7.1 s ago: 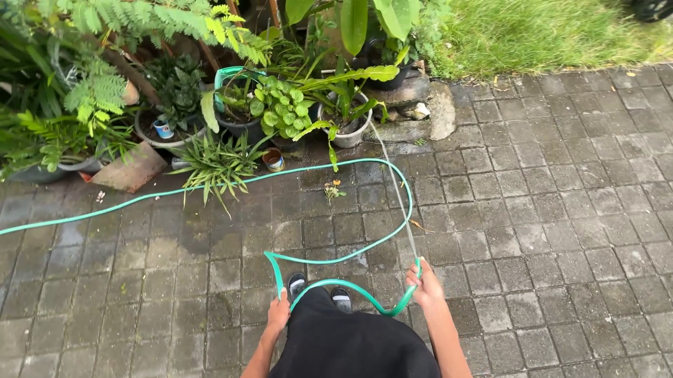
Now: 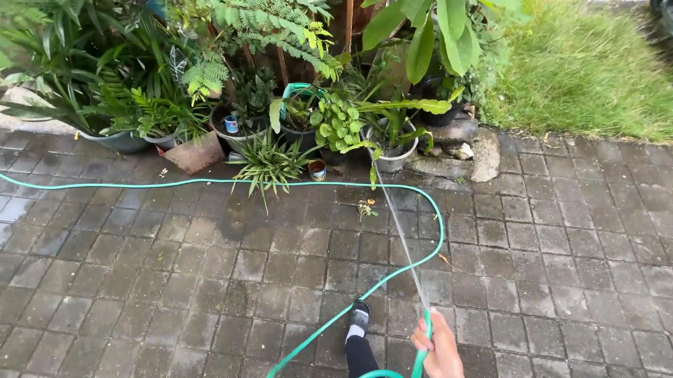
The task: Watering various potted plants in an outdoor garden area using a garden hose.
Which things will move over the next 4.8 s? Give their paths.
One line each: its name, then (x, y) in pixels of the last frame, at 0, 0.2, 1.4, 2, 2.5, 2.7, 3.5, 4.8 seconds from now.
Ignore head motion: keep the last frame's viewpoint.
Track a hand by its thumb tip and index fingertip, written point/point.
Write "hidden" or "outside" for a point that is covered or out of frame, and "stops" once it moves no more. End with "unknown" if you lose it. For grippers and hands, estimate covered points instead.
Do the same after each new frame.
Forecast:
green garden hose: (381, 374) (374, 342) (357, 220) (344, 209) (339, 214) (336, 213) (335, 217) (335, 223)
right hand: (435, 311)/(430, 320) (435, 279)/(433, 288) (395, 132)/(393, 134) (380, 126)/(379, 128) (376, 136)/(375, 137) (374, 137)/(373, 138) (371, 147)/(370, 147) (379, 156)/(378, 156)

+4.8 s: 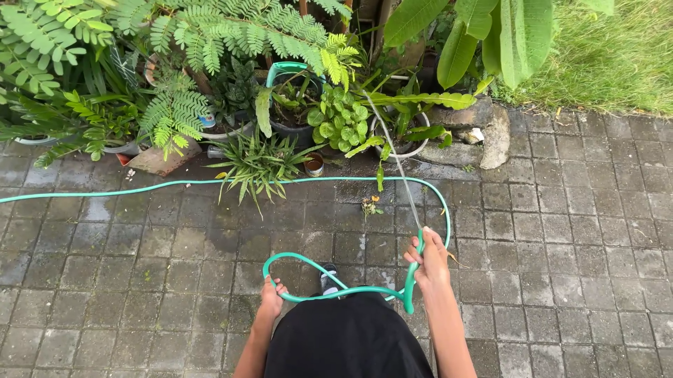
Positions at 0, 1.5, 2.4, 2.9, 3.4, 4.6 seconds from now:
green garden hose: (364, 289) (375, 282) (373, 303) (394, 334) (416, 341) (416, 340)
left hand: (267, 275)/(277, 280) (268, 277)/(280, 281) (274, 287)/(286, 292) (294, 312)/(306, 319) (298, 334)/(311, 336) (294, 340)/(307, 340)
right hand: (425, 232)/(423, 231) (455, 219)/(450, 220) (446, 247)/(449, 257) (476, 298)/(475, 300) (513, 339)/(507, 333) (520, 362)/(518, 357)

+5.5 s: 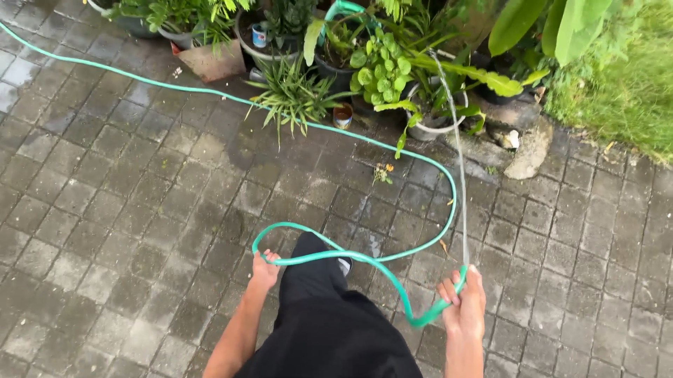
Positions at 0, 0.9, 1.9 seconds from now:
right hand: (471, 268)/(467, 278) (477, 270)/(473, 277) (479, 255)/(466, 268)

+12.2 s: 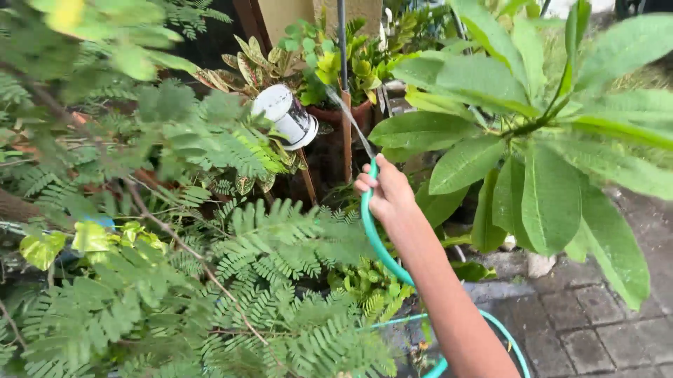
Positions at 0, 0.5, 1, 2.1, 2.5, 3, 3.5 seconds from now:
green garden hose: (387, 259) (407, 279) (416, 217) (421, 240) (419, 257) (416, 286) (430, 251)
right hand: (379, 159)/(375, 165) (377, 136)/(376, 143) (361, 109)/(354, 107) (366, 120)/(362, 126) (374, 121)/(370, 129) (372, 136)/(368, 150) (383, 114)/(383, 125)

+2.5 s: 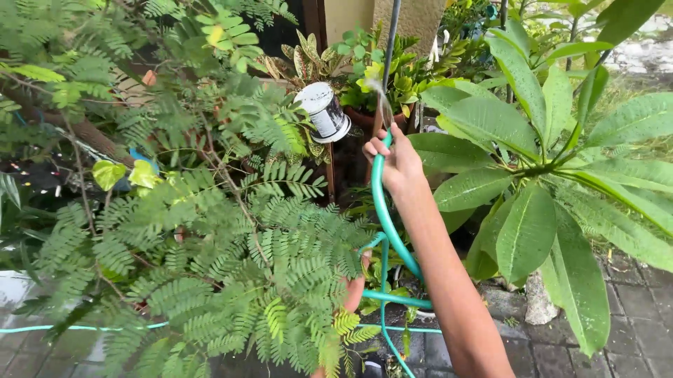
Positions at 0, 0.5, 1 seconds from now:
green garden hose: (405, 255) (394, 277) (413, 249)
left hand: (363, 261)/(355, 256) (343, 273)/(337, 275) (353, 265)/(346, 278)
right hand: (393, 127)/(388, 133) (387, 139)/(380, 150) (403, 123)/(400, 132)

